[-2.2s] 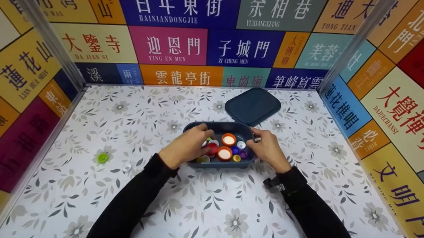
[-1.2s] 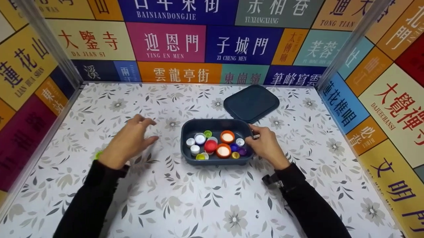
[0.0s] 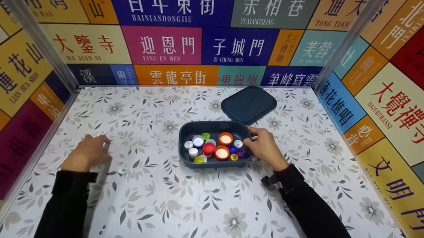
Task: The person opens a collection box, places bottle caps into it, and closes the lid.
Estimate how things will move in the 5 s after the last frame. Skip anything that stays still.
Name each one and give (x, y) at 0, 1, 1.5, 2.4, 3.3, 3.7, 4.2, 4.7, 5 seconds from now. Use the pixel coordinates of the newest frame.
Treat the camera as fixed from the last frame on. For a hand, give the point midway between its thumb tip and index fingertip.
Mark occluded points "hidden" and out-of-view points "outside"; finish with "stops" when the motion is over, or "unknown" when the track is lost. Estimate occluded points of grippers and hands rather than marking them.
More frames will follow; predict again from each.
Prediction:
green bottle cap: hidden (113, 144) (143, 136) (202, 128) (216, 136) stops
left hand: (113, 148) (121, 143) (151, 131) (208, 126) (220, 133) (220, 129) (212, 123) (168, 125) (142, 137)

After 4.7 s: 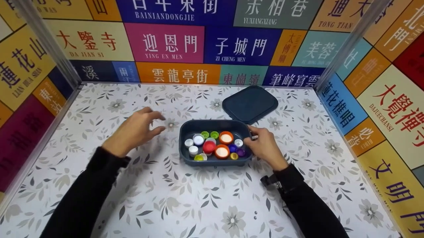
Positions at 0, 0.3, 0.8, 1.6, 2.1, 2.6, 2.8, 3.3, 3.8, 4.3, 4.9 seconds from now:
clear whitish bottle cap: (124, 167) (124, 167) (124, 167) (124, 163) (152, 148) (179, 139) (195, 143) (217, 150) hidden hidden (196, 166)
left hand: (169, 123) (143, 134) (132, 156) (134, 162) (162, 146) (188, 138) (203, 142) (225, 146) (227, 150) (227, 147) (188, 126)

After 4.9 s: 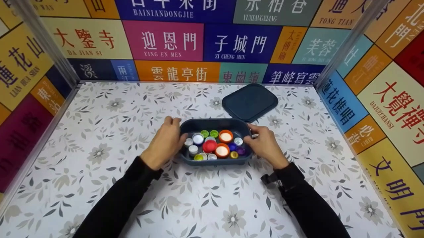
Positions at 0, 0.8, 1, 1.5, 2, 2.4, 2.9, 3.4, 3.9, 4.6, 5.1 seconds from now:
dark blue plastic box: (216, 142) (195, 149) (193, 153) (213, 148) (206, 142) (207, 137) (211, 137) (215, 137) (211, 139) stops
left hand: (188, 124) (166, 134) (164, 139) (183, 132) (180, 127) (180, 124) unknown
right hand: (249, 128) (232, 135) (230, 140) (249, 134) (246, 127) (247, 124) unknown

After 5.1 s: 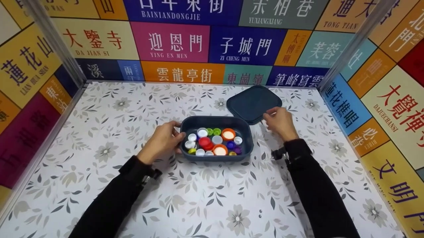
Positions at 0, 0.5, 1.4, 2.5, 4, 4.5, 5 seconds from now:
dark blue box lid: (254, 104) (254, 104) (252, 112) (263, 98) (227, 112) (219, 125) (216, 133)
right hand: (269, 112) (275, 114) (277, 112) (283, 94) (249, 117) (231, 129) (225, 143)

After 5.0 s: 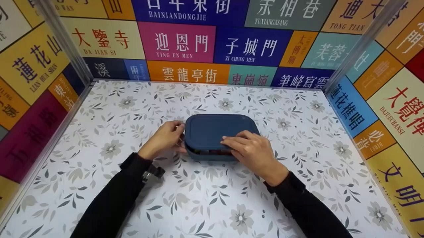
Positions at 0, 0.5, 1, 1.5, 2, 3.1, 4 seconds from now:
left hand: (191, 125) (193, 127) (194, 126) (195, 124) (196, 124) (212, 129) (213, 130)
right hand: (229, 142) (227, 150) (236, 138) (247, 124) (253, 122) (240, 127) (239, 130)

